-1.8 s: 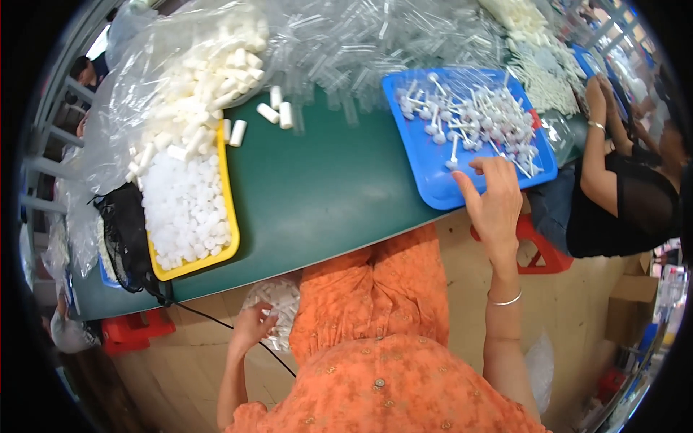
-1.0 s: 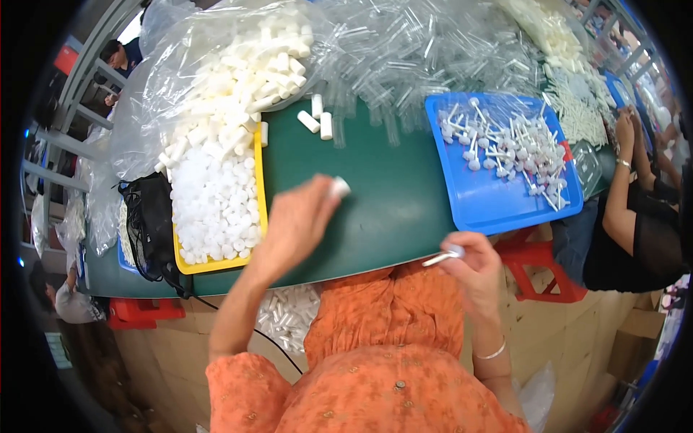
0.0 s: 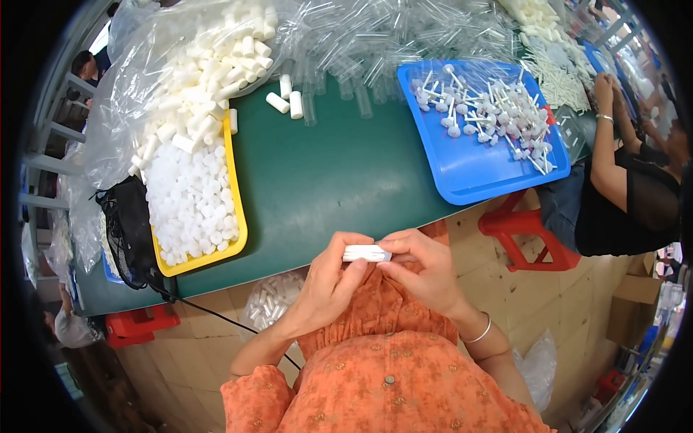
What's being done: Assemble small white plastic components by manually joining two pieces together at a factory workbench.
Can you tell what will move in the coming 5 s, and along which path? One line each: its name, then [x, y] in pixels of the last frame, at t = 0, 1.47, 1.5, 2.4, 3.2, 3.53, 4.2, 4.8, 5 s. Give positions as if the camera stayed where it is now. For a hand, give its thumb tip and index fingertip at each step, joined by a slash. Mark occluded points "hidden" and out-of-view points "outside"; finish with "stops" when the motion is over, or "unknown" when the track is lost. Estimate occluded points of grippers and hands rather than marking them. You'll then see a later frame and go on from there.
white foam cylinder: [363, 254] [382, 243] [381, 244] [375, 275] [395, 257] [403, 256] [387, 286] [387, 288] [357, 291]
plastic cap with white stem: [384, 255] [407, 245] [405, 245] [379, 272] [396, 242] [394, 244] [379, 262] [385, 266] [356, 271]
clear plastic tube: [310, 109] [362, 245] [362, 246] [369, 275] [394, 260] [403, 259] [387, 287] [385, 290] [355, 293]
left hand: [359, 261]/[365, 248] [360, 259]/[368, 235] [361, 259]/[368, 237] [369, 276]/[370, 274] [384, 244]/[402, 247] [384, 244]/[400, 244] [367, 264]/[395, 261] [370, 268]/[398, 274] [343, 275]/[366, 275]
right hand: [383, 265]/[382, 246] [398, 248]/[386, 235] [396, 249]/[386, 236] [382, 274]/[380, 266] [401, 250]/[385, 266] [407, 245]/[394, 261] [390, 300]/[391, 259] [382, 299]/[389, 263] [383, 292]/[388, 245]

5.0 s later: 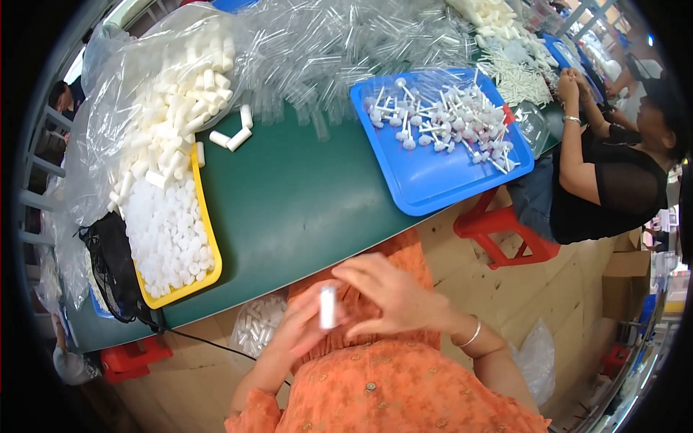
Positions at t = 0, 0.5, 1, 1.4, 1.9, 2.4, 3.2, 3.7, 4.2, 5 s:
white foam cylinder: [220, 140] [220, 140] [270, 191] [329, 244] [330, 253] [340, 264] [321, 261] [354, 247] [344, 255] [337, 287]
plastic cap with white stem: hidden hidden [462, 181] [361, 233] [358, 247] [357, 260] [351, 258] [374, 252] [372, 256] [347, 285]
clear plastic tube: [321, 126] [321, 126] [321, 126] [321, 126] [321, 126] [321, 126] [321, 126] [320, 187] [323, 261] [331, 290]
left hand: [315, 295]/[337, 293] [275, 337]/[273, 325] [248, 157]/[244, 151] [322, 255]/[321, 237] [309, 263]/[317, 252] [312, 272]/[326, 259] [324, 259]/[328, 239] [317, 142]/[298, 144] [329, 271]/[337, 246] [333, 291]/[337, 285]
right hand: [353, 308]/[350, 264] [406, 152]/[400, 143] [454, 194]/[459, 171] [372, 234]/[359, 220] [363, 247]/[354, 235] [361, 246]/[357, 251] [345, 262]/[336, 254] [360, 254]/[359, 242] [359, 261]/[348, 245] [351, 288]/[348, 280]

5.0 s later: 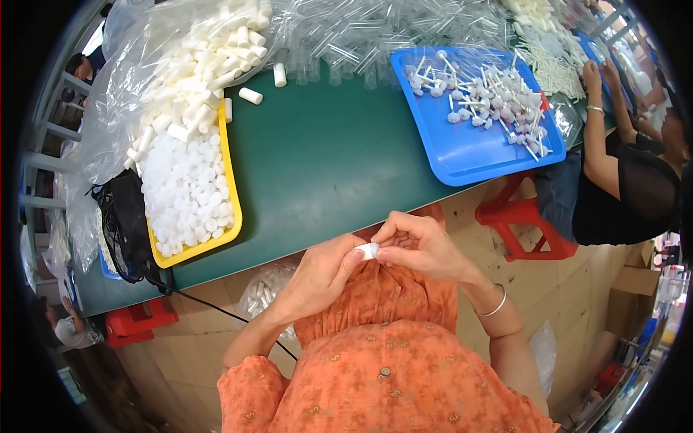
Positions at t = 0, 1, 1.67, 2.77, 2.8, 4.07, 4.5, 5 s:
white foam cylinder: [365, 251] [392, 244] [375, 259] hidden hidden hidden hidden hidden
white foam cylinder: [250, 95] [250, 95] [250, 95] [250, 95] [250, 95] [368, 204] [369, 216] [385, 220]
plastic cap with white stem: [375, 250] [391, 226] [372, 238] hidden hidden hidden hidden hidden
plastic cap with white stem: hidden hidden hidden hidden hidden [409, 195] [393, 213] [402, 220]
clear plastic tube: [358, 253] [392, 245] [376, 261] hidden hidden hidden hidden hidden
left hand: [360, 255]/[364, 250] [382, 229]/[398, 230] [363, 239]/[378, 235] [275, 301]/[267, 292] [277, 304]/[271, 294] [358, 214]/[361, 198] [354, 225]/[360, 216] [353, 229]/[368, 219]
right hand: [379, 254]/[377, 245] [403, 231]/[388, 250] [392, 269]/[397, 239] [461, 126]/[468, 113] [460, 126]/[467, 113] [420, 194]/[407, 182] [398, 220]/[390, 202] [406, 209]/[400, 215]

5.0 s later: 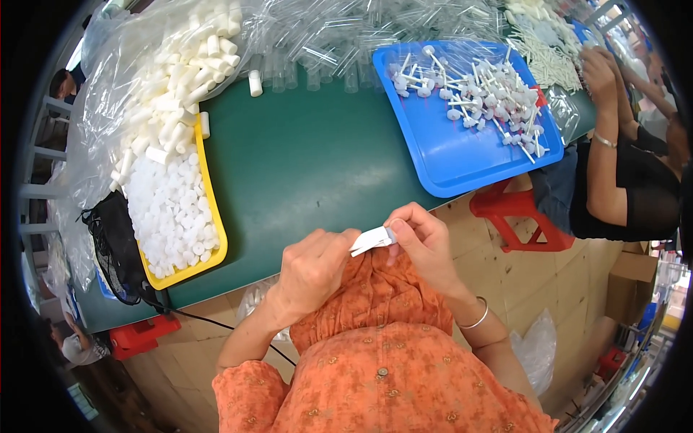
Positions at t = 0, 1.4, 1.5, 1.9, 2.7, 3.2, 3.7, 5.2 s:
white foam cylinder: [370, 239] [340, 211] [333, 211] [360, 183] [372, 217] [346, 256] [355, 252] [385, 250]
plastic cap with white stem: [390, 235] hidden hidden hidden [398, 220] [380, 235] [363, 248] [384, 231]
clear plastic tube: hidden hidden hidden hidden [336, 236] [335, 254] [349, 252] [387, 252]
left hand: [340, 245]/[354, 236] [281, 74]/[268, 69] [280, 58]/[269, 40] [321, 89]/[315, 66] [342, 242]/[350, 212] [343, 256]/[348, 245] [350, 251]/[356, 245] [373, 236]/[390, 234]
right hand: [394, 223]/[387, 229] [339, 219]/[339, 208] [336, 219]/[336, 208] [361, 192]/[360, 178] [378, 227]/[371, 208] [356, 255]/[351, 243] [369, 256]/[364, 246] [397, 234]/[385, 258]

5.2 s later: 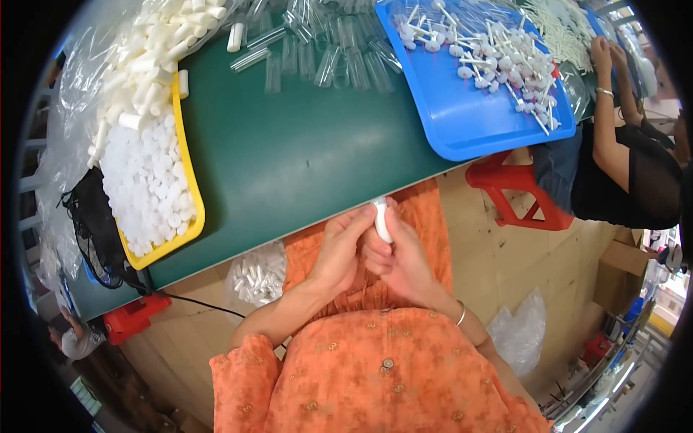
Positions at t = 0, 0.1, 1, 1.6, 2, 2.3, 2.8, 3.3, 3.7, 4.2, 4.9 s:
white foam cylinder: [382, 224] [372, 221] [372, 238] [371, 272] [317, 272] hidden hidden hidden hidden hidden hidden
white foam cylinder: [235, 37] [235, 37] [235, 37] [235, 37] [235, 37] [235, 37] [235, 37] [233, 49] [217, 51] [329, 197] [350, 207]
plastic cap with white stem: [380, 202] [365, 199] [368, 217] [364, 247] [324, 250] hidden hidden hidden hidden hidden hidden
plastic cap with white stem: hidden hidden hidden hidden hidden hidden hidden hidden hidden [411, 191] [378, 204]
clear plastic tube: [383, 226] [373, 223] [374, 241] [370, 274] [317, 275] hidden hidden hidden hidden hidden hidden
left hand: [368, 208]/[387, 206] [355, 204]/[373, 201] [363, 223]/[380, 216] [360, 248]/[377, 252] [317, 254]/[332, 248] [257, 287]/[249, 282] [224, 117]/[225, 113] [225, 46]/[219, 50] [218, 53]/[207, 61] [322, 207]/[329, 182] [332, 213]/[335, 185]
right hand: [395, 206]/[381, 233] [382, 206]/[372, 233] [382, 241]/[380, 240] [374, 278]/[373, 242] [381, 244]/[387, 201] [434, 89]/[444, 73] [449, 95]/[450, 82] [435, 81]/[449, 72] [469, 104]/[473, 100] [417, 198]/[409, 168] [386, 203]/[368, 188]

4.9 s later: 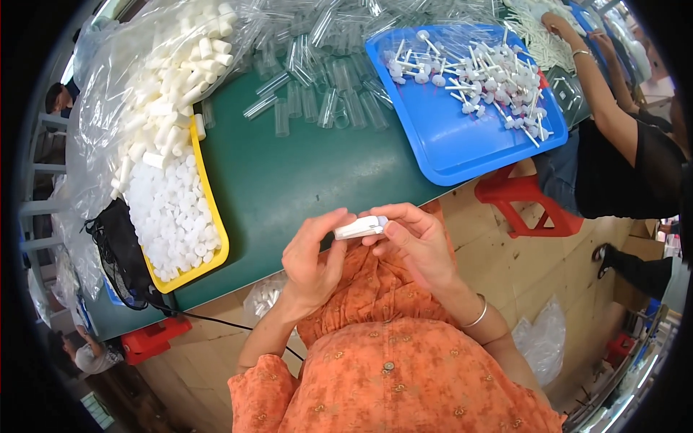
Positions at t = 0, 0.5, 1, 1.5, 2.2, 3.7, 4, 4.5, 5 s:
white foam cylinder: [356, 228] [337, 224] [359, 217] [364, 224] [349, 261] [380, 251] [368, 270] [371, 277] [300, 307]
plastic cap with white stem: [382, 224] [383, 222] [384, 221] [394, 221] [361, 256] [377, 234] [361, 247] [366, 254] [305, 290]
clear plastic tube: [260, 106] [260, 106] [294, 162] [339, 231] [344, 263] [382, 253] [369, 271] [373, 279] [299, 308]
left hand: [342, 234]/[342, 210] [339, 231]/[330, 191] [261, 116]/[255, 107] [345, 243]/[352, 211] [353, 265]/[359, 255] [366, 235]/[385, 233] [353, 251]/[371, 247] [359, 255]/[379, 260] [301, 292]/[310, 286]
right hand: [389, 223]/[373, 210] [363, 232]/[356, 218] [368, 222]/[361, 208] [374, 229]/[364, 215] [370, 263]/[369, 254] [388, 238]/[375, 257] [383, 280]/[382, 240] [377, 290]/[375, 251] [423, 206]/[425, 176]

